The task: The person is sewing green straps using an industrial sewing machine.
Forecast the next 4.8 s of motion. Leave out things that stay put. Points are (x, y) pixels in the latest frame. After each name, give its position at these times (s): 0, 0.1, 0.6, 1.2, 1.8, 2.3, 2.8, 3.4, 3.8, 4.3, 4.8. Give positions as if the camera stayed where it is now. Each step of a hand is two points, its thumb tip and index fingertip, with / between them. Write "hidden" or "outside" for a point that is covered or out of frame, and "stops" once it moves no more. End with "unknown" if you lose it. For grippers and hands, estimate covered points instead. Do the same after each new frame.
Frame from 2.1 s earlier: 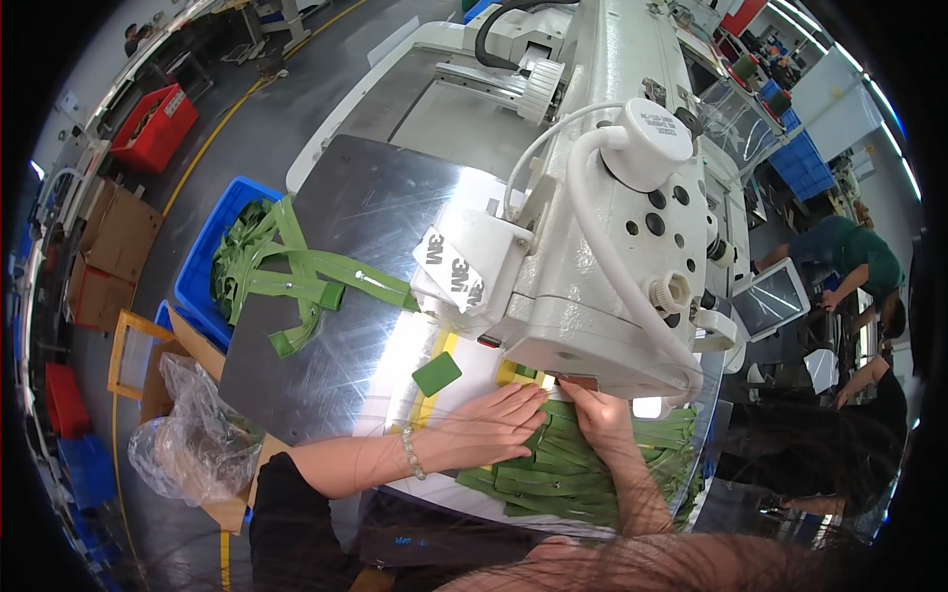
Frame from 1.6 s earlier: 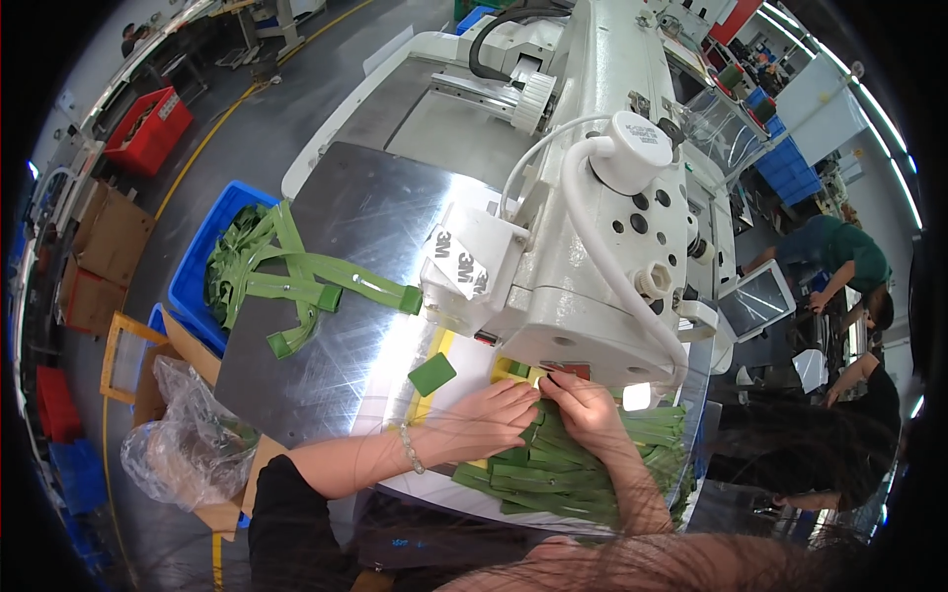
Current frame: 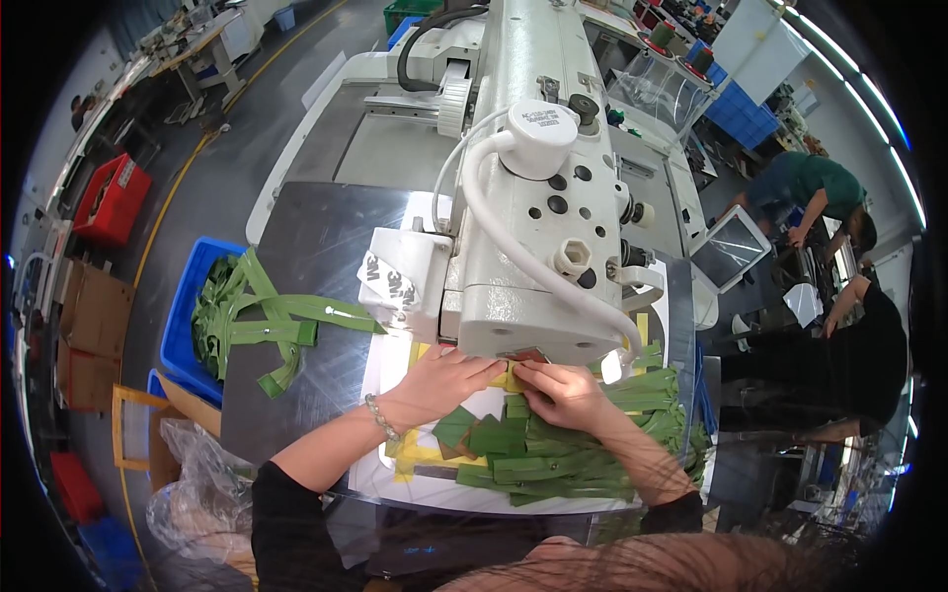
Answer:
green strap: (634, 358) (638, 362) (590, 370) (589, 370) (590, 364) (589, 365) (591, 365) (600, 346) (600, 348) (546, 370) (528, 371)
left hand: (477, 386)/(498, 367) (475, 382)/(498, 364) (475, 385)/(481, 353) (472, 386)/(487, 353) (474, 380)/(488, 349) (470, 381)/(487, 347) (460, 378)/(478, 346) (468, 359)/(464, 321) (478, 362)/(473, 320) (466, 375)/(459, 336) (459, 378)/(444, 362)
right hand: (529, 393)/(521, 372) (522, 393)/(516, 369) (507, 385)/(506, 360) (504, 386)/(504, 360) (505, 381)/(506, 363) (503, 382)/(505, 360) (504, 393)/(510, 376) (514, 372)/(516, 355) (516, 372)/(519, 350) (531, 326)/(546, 307) (530, 366)/(538, 350)

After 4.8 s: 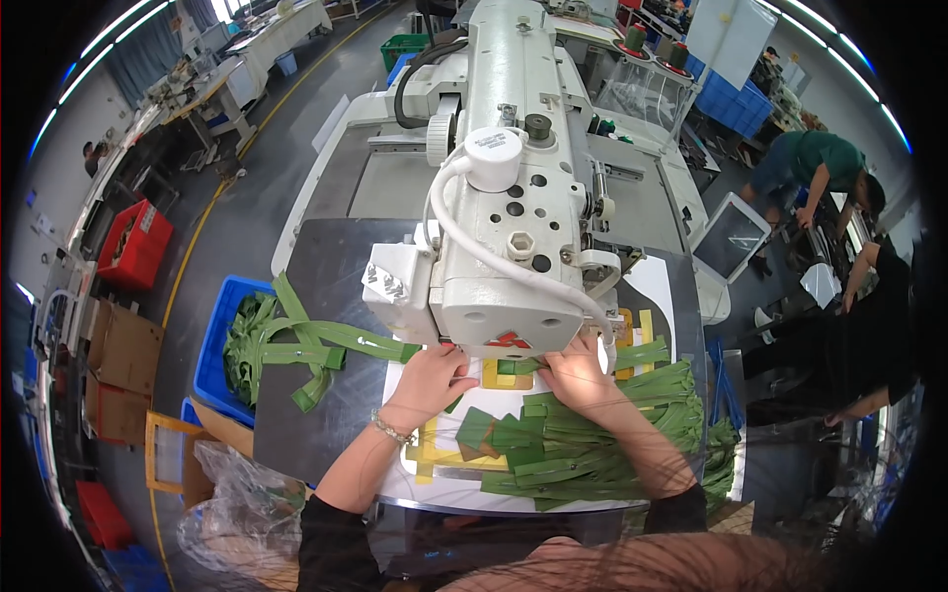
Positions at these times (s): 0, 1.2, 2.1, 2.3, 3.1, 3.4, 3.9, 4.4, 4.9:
green strap: (526, 364) (394, 373) (348, 323) (357, 303) stops
green strap: (344, 334) (344, 334) (320, 296) (284, 286) hidden hidden hidden hidden hidden
green strap: (293, 354) (293, 354) (283, 352) (313, 335) (304, 335) stops
green square patch: (476, 428) (476, 428) (476, 428) (476, 428) (487, 437) (540, 447) (536, 423) (528, 418) (528, 418)
left hand: (475, 386)/(460, 372) (511, 377)/(519, 353) (342, 330)/(341, 307) (307, 320)/(309, 301) (474, 422)/(476, 413) (517, 468)/(518, 457) (520, 455)/(522, 446) (517, 429)/(506, 428) (520, 428)/(504, 429)
right hand: (541, 371)/(547, 355) (595, 405)/(574, 381) (523, 507)/(504, 478) (538, 502)/(521, 475) (532, 467)/(521, 454) (529, 445)/(522, 444) (530, 429)/(537, 428) (523, 438)/(527, 428) (522, 437)/(528, 429)

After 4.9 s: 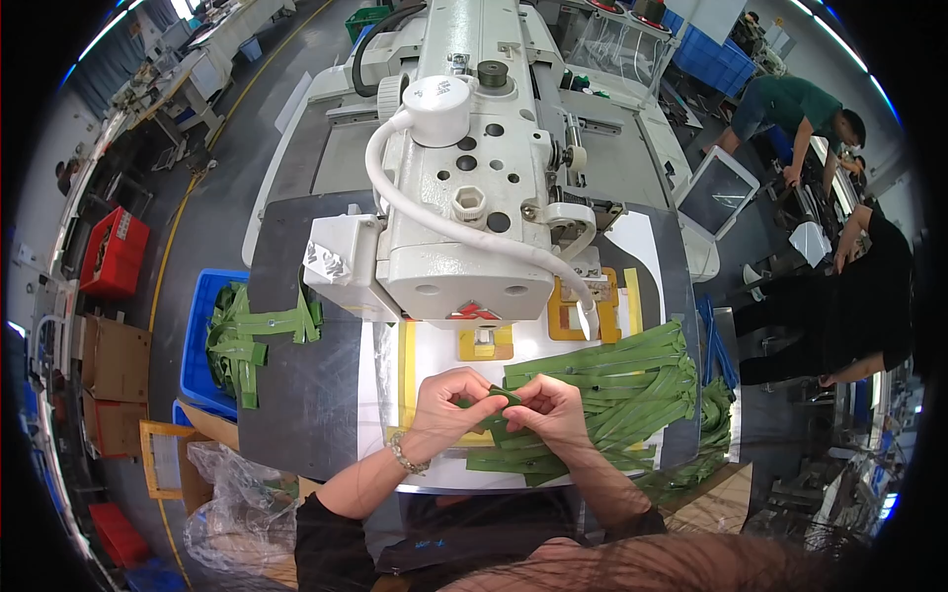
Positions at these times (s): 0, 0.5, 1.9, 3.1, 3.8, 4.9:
green square patch: (504, 397) (504, 396) (486, 370) (485, 332) (489, 334) (480, 339)
left hand: (502, 402)/(485, 405) (501, 398)/(479, 403) (487, 378)/(482, 390) (488, 377)/(482, 345) (482, 373)/(483, 342) (462, 357)/(467, 341)
right hand: (505, 412)/(511, 403) (509, 406)/(513, 407) (492, 378)/(503, 385) (486, 329)/(494, 339) (504, 339)/(507, 334) (524, 360)/(498, 342)

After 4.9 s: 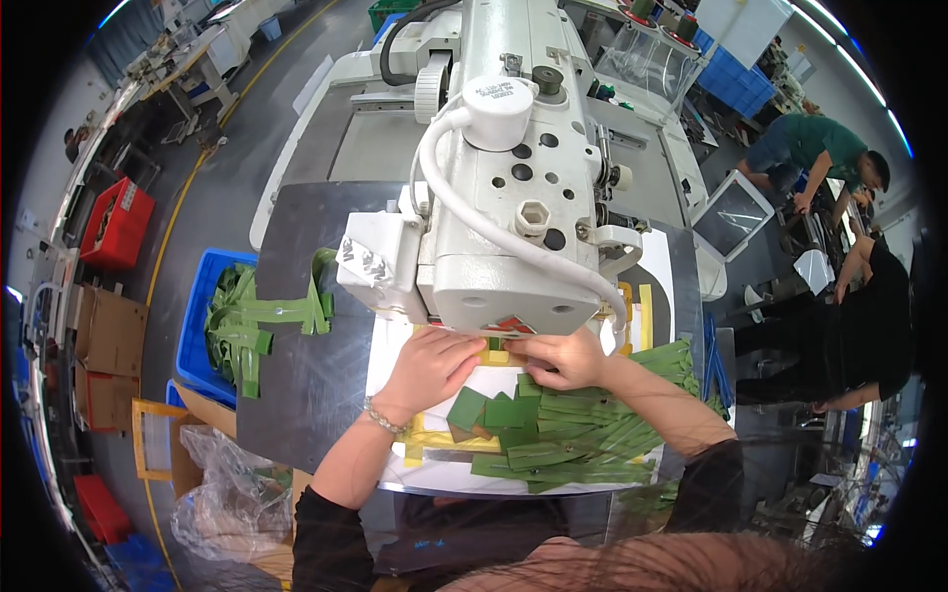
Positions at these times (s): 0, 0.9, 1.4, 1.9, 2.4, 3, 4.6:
green strap: hidden (596, 394) (592, 391) (599, 381) (584, 352) (584, 353) (567, 339)
left hand: (475, 360)/(481, 344) (480, 371)/(489, 361) (528, 399)/(537, 381) (553, 395)/(564, 387) (524, 390)/(533, 354) (528, 394)/(527, 347) (534, 377)/(540, 351)
right hand: (535, 367)/(511, 347) (607, 411)/(614, 396) (606, 406)/(608, 395) (629, 390)/(627, 377) (645, 358)/(639, 341) (652, 352)/(646, 330) (632, 352)/(625, 338)

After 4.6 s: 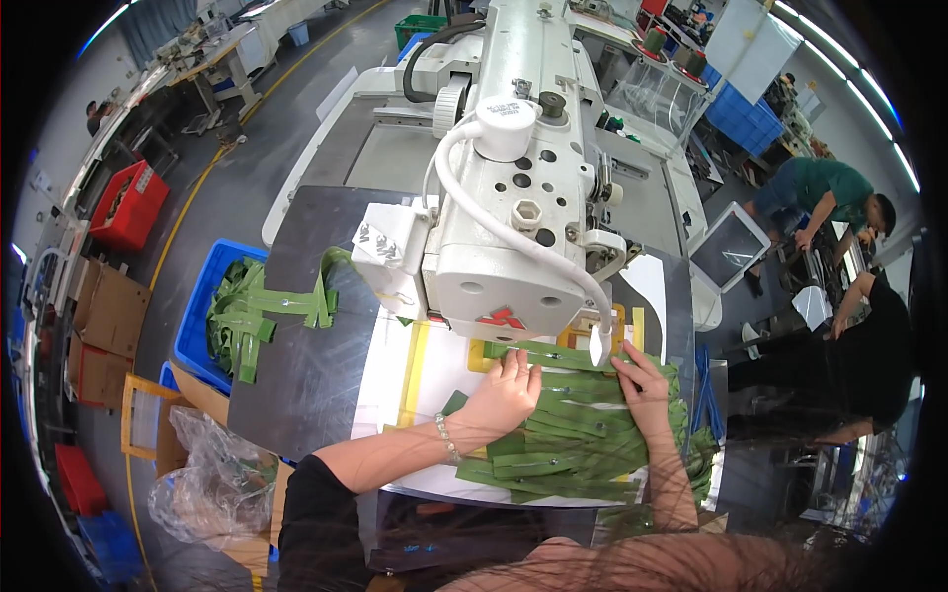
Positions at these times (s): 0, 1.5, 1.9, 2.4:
green strap: (560, 357) (593, 361) (530, 375) (533, 391)
left hand: (525, 390)/(533, 366) (507, 431)/(510, 395) (509, 436)/(514, 398) (505, 441)/(511, 402)
right hand: (623, 374)/(616, 359) (545, 372)/(534, 359) (552, 378)/(538, 366) (547, 395)/(541, 372)

